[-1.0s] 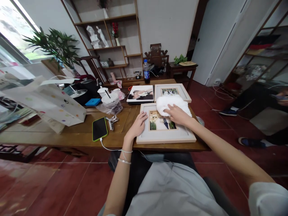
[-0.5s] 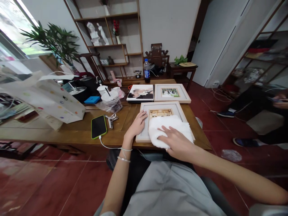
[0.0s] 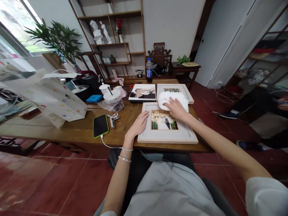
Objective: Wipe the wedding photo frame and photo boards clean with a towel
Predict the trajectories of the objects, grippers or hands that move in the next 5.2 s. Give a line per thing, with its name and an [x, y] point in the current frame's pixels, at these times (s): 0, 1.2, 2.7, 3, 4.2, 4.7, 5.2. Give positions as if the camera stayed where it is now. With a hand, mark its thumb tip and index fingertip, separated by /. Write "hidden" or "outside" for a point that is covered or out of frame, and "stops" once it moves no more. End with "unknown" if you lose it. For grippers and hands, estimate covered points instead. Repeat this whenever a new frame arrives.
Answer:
white fluffy towel: [173, 101] [165, 99] [164, 127] [188, 125] [180, 136] [177, 109] [175, 109]
right hand: [172, 110]/[163, 105] [164, 107]/[156, 104] [159, 138]/[153, 136] [184, 134]/[180, 139] [184, 150]/[171, 148] [177, 119]/[168, 113] [175, 118]/[167, 115]

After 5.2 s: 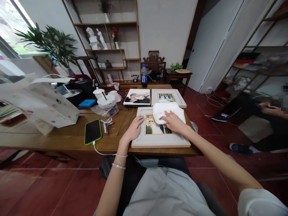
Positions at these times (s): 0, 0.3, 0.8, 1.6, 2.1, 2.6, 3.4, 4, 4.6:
white fluffy towel: [168, 113] [169, 134] [171, 104] [170, 136] [170, 106] [170, 134] [168, 104] [167, 137] [165, 106]
right hand: [168, 122]/[161, 120] [171, 146]/[160, 140] [172, 113]/[164, 106] [178, 151]/[162, 146] [169, 114]/[162, 108] [175, 148]/[160, 141] [167, 113]/[160, 107] [172, 150]/[159, 148] [164, 115]/[157, 110]

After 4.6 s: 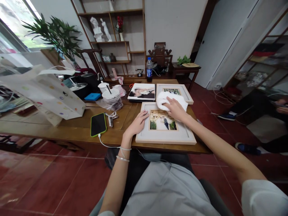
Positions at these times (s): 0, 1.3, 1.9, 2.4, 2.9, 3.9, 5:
white fluffy towel: [171, 102] [165, 109] [176, 132] [173, 81] [165, 103] [166, 110] [179, 127]
right hand: [169, 111]/[162, 106] [163, 116]/[156, 114] [178, 141]/[170, 144] [175, 92]/[168, 90] [166, 109]/[161, 110] [169, 117]/[161, 118] [186, 140]/[170, 136]

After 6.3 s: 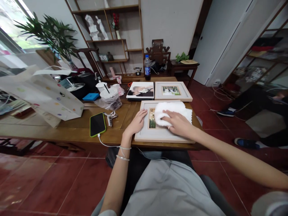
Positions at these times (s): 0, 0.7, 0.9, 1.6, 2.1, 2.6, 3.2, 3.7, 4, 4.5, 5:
white fluffy towel: [173, 114] [172, 129] [171, 133] [161, 108] [171, 139] [159, 120] [192, 125] [179, 129] [160, 97] [159, 102] [183, 102]
right hand: [170, 126]/[161, 119] [171, 142]/[163, 144] [176, 149]/[164, 147] [161, 118]/[152, 114] [176, 149]/[164, 152] [157, 133]/[148, 127] [188, 138]/[179, 138] [186, 143]/[172, 143] [170, 108]/[162, 105] [159, 110]/[154, 110] [186, 109]/[175, 109]

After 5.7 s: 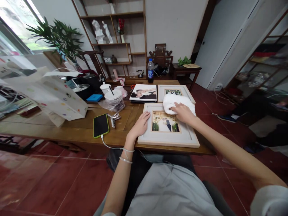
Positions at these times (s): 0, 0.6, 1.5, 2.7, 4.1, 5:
white fluffy towel: [179, 105] [182, 127] [182, 123] [176, 126] [173, 138] [167, 129]
right hand: [179, 113]/[170, 110] [186, 139]/[171, 133] [183, 133]/[171, 129] [178, 138]/[165, 134] [180, 148]/[163, 149] [163, 143]/[155, 139]

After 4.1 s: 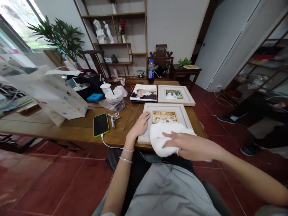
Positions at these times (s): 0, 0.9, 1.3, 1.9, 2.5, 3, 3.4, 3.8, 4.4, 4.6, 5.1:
white fluffy towel: [173, 139] [167, 130] [202, 128] [183, 105] [183, 128] [183, 120] [180, 105] [181, 133] [176, 106] [176, 106] [170, 136]
right hand: [180, 148]/[163, 149] [163, 143]/[155, 139] [202, 142]/[189, 143] [185, 111]/[177, 107] [191, 139]/[179, 141] [187, 130]/[173, 125] [178, 114]/[171, 111] [184, 146]/[169, 141] [175, 115]/[167, 110] [172, 114]/[164, 110] [174, 150]/[160, 148]

